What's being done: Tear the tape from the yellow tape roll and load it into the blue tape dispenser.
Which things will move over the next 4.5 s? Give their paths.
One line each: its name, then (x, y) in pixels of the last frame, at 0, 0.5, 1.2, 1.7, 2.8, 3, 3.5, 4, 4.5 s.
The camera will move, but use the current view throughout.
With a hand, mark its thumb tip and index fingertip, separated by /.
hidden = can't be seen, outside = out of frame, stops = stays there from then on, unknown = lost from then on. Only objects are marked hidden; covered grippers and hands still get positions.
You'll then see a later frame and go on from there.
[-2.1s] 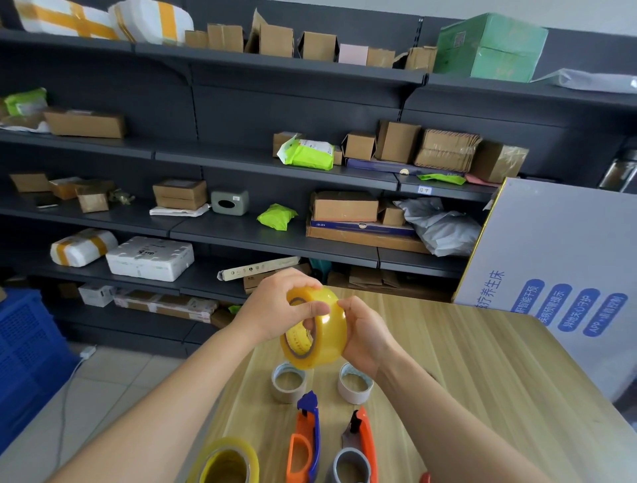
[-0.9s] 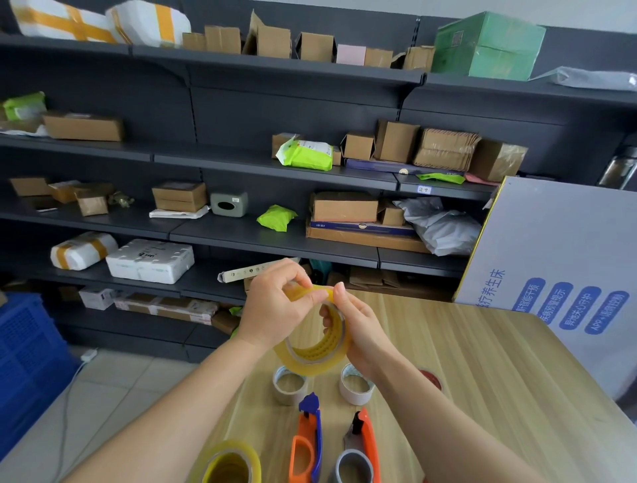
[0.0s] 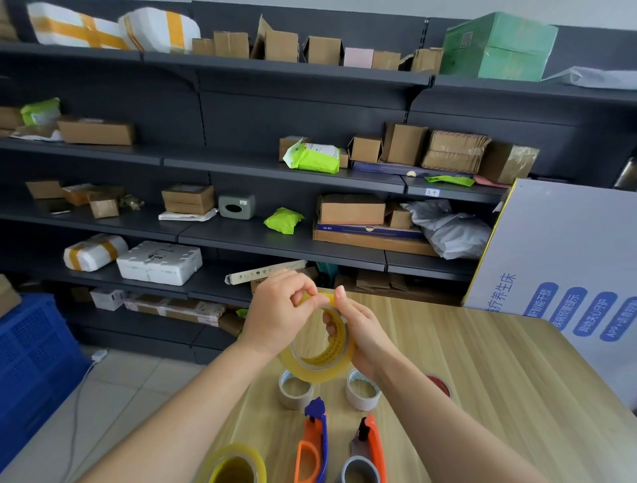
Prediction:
yellow tape roll: (317, 338) (318, 323) (300, 316) (302, 319) (311, 302) (308, 298) (319, 297) (329, 305) (328, 312)
left hand: (329, 294)/(313, 294) (316, 301)/(317, 279) (275, 249)/(274, 282) (272, 264)/(285, 278) (305, 271)/(300, 284) (295, 263)/(298, 293) (298, 260)/(311, 274) (325, 269)/(321, 263) (330, 274)/(339, 267)
right hand: (333, 285)/(316, 310) (330, 285)/(330, 285) (296, 310)/(287, 310) (297, 310)/(289, 307) (329, 276)/(308, 282) (322, 297)/(298, 279) (330, 283)/(310, 281) (352, 279)/(324, 303) (342, 291)/(317, 299)

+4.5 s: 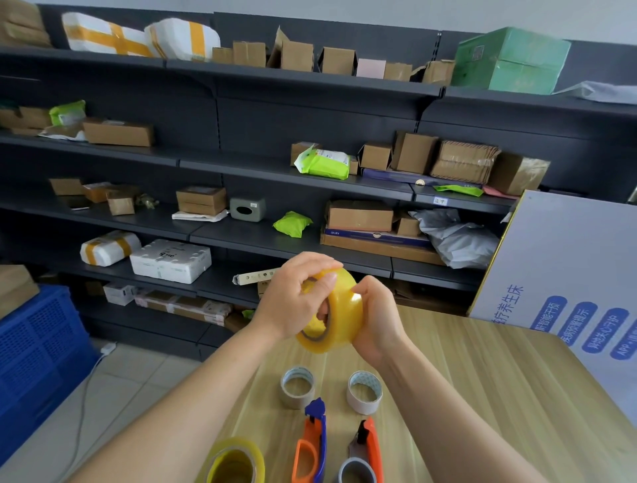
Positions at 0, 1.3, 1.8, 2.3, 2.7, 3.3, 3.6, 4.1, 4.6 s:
yellow tape roll: (330, 310) (311, 313) (315, 303) (316, 308) (318, 307) (318, 309) (324, 304) (326, 297) (325, 303)
left hand: (333, 274)/(343, 268) (303, 265)/(307, 298) (317, 258)/(319, 280) (305, 257)/(320, 298) (316, 254)/(320, 264) (322, 251)/(312, 287) (332, 273)/(329, 254) (335, 298)/(324, 274) (327, 301)/(320, 285)
right hand: (345, 291)/(321, 298) (318, 310)/(295, 298) (323, 292)/(306, 285) (328, 308)/(298, 292) (328, 299)/(304, 289) (338, 289)/(316, 293) (336, 283)/(326, 286) (333, 285)/(316, 290) (326, 291)/(315, 299)

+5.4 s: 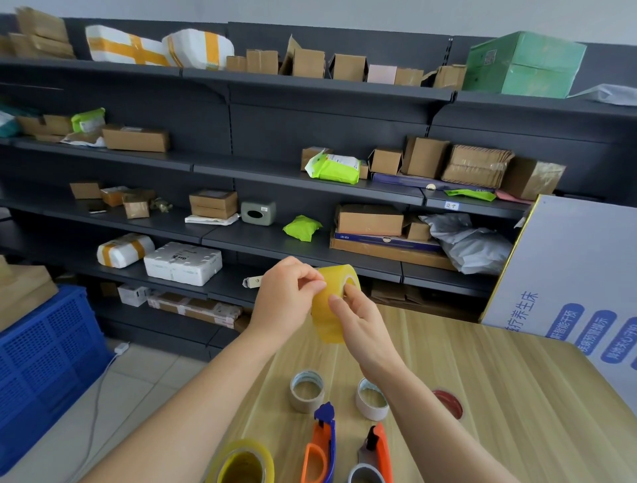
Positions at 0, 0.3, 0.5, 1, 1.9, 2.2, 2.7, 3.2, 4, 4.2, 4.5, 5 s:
yellow tape roll: (333, 303) (332, 303) (331, 304) (323, 307) (327, 309) (331, 309) (330, 316) (326, 327) (326, 335) (326, 335) (325, 330) (323, 328)
left hand: (321, 278)/(324, 281) (317, 275)/(316, 286) (317, 274)/(317, 283) (312, 272)/(318, 276) (322, 282)/(320, 289) (316, 271)/(318, 280) (342, 298)/(337, 273) (336, 285)/(333, 290) (320, 296)/(324, 300) (319, 296)/(322, 298) (323, 294)/(332, 287) (335, 310)/(344, 284)
right hand: (329, 294)/(322, 302) (327, 294)/(325, 306) (329, 287)/(321, 298) (326, 297)/(310, 290) (329, 307)/(315, 291) (336, 311)/(319, 290) (341, 289)/(323, 296) (351, 281)/(312, 301) (327, 319)/(308, 309) (325, 321)/(309, 313) (335, 309)/(309, 305) (341, 304)/(326, 311)

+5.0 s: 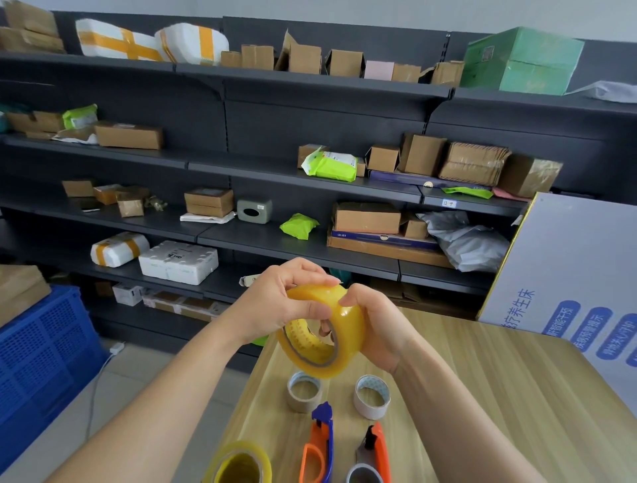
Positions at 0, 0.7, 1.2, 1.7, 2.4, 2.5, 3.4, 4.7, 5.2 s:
yellow tape roll: (320, 330) (326, 317) (336, 300) (338, 296) (334, 307) (332, 308) (327, 314) (318, 324) (325, 312)
left hand: (332, 311)/(341, 285) (327, 297)/(339, 273) (339, 288)/(330, 282) (330, 278)/(330, 279) (337, 277)/(333, 261) (346, 289)/(335, 262) (301, 243)/(302, 257) (325, 251)/(335, 275) (322, 256)/(335, 256)
right hand: (339, 306)/(323, 312) (343, 316)/(316, 302) (341, 309)/(320, 284) (340, 305)/(323, 276) (339, 311)/(320, 288) (337, 311)/(318, 288) (340, 294)/(324, 287) (347, 287)/(317, 298) (356, 286)/(327, 290)

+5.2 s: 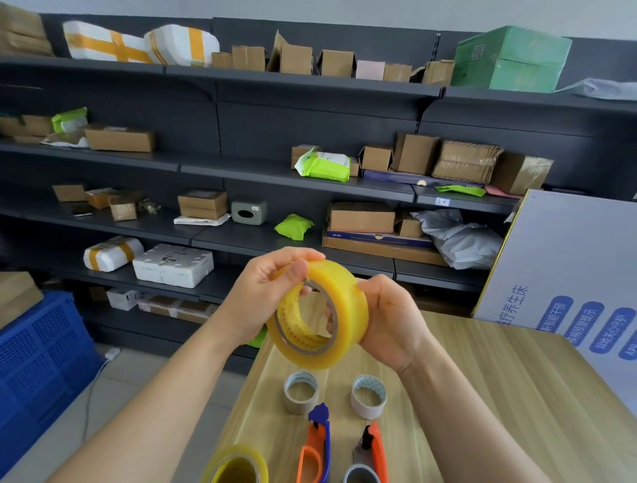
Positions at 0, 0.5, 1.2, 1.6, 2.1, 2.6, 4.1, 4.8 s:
yellow tape roll: (317, 314) (319, 308) (321, 294) (325, 302) (329, 297) (330, 294) (335, 293) (336, 309)
left hand: (312, 258)/(327, 258) (302, 264)/(315, 251) (312, 268)/(316, 240) (310, 266)/(316, 257) (304, 257)/(312, 248) (309, 254)/(316, 244) (314, 259)/(336, 233) (351, 333)/(357, 265)
right hand: (348, 288)/(319, 292) (346, 288)/(309, 279) (341, 285)/(302, 271) (344, 288)/(303, 279) (343, 272)/(324, 274) (355, 286)/(321, 272) (358, 281)/(327, 271) (356, 287)/(327, 284)

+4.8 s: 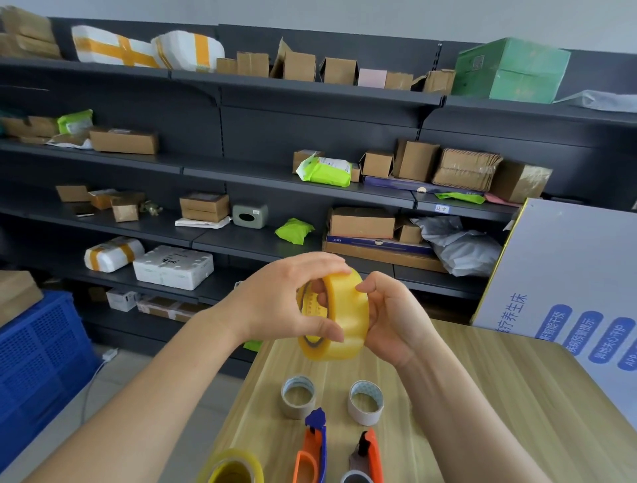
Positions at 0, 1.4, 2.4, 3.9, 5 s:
yellow tape roll: (333, 313) (336, 305) (346, 308) (332, 320) (355, 344)
left hand: (347, 336)/(355, 270) (331, 284)/(332, 262) (356, 316)/(342, 272) (340, 266)/(331, 287) (373, 349)/(355, 315)
right hand: (354, 292)/(325, 288) (338, 290)/(328, 286) (346, 289)/(341, 289) (345, 320)/(312, 301) (366, 339)/(335, 326)

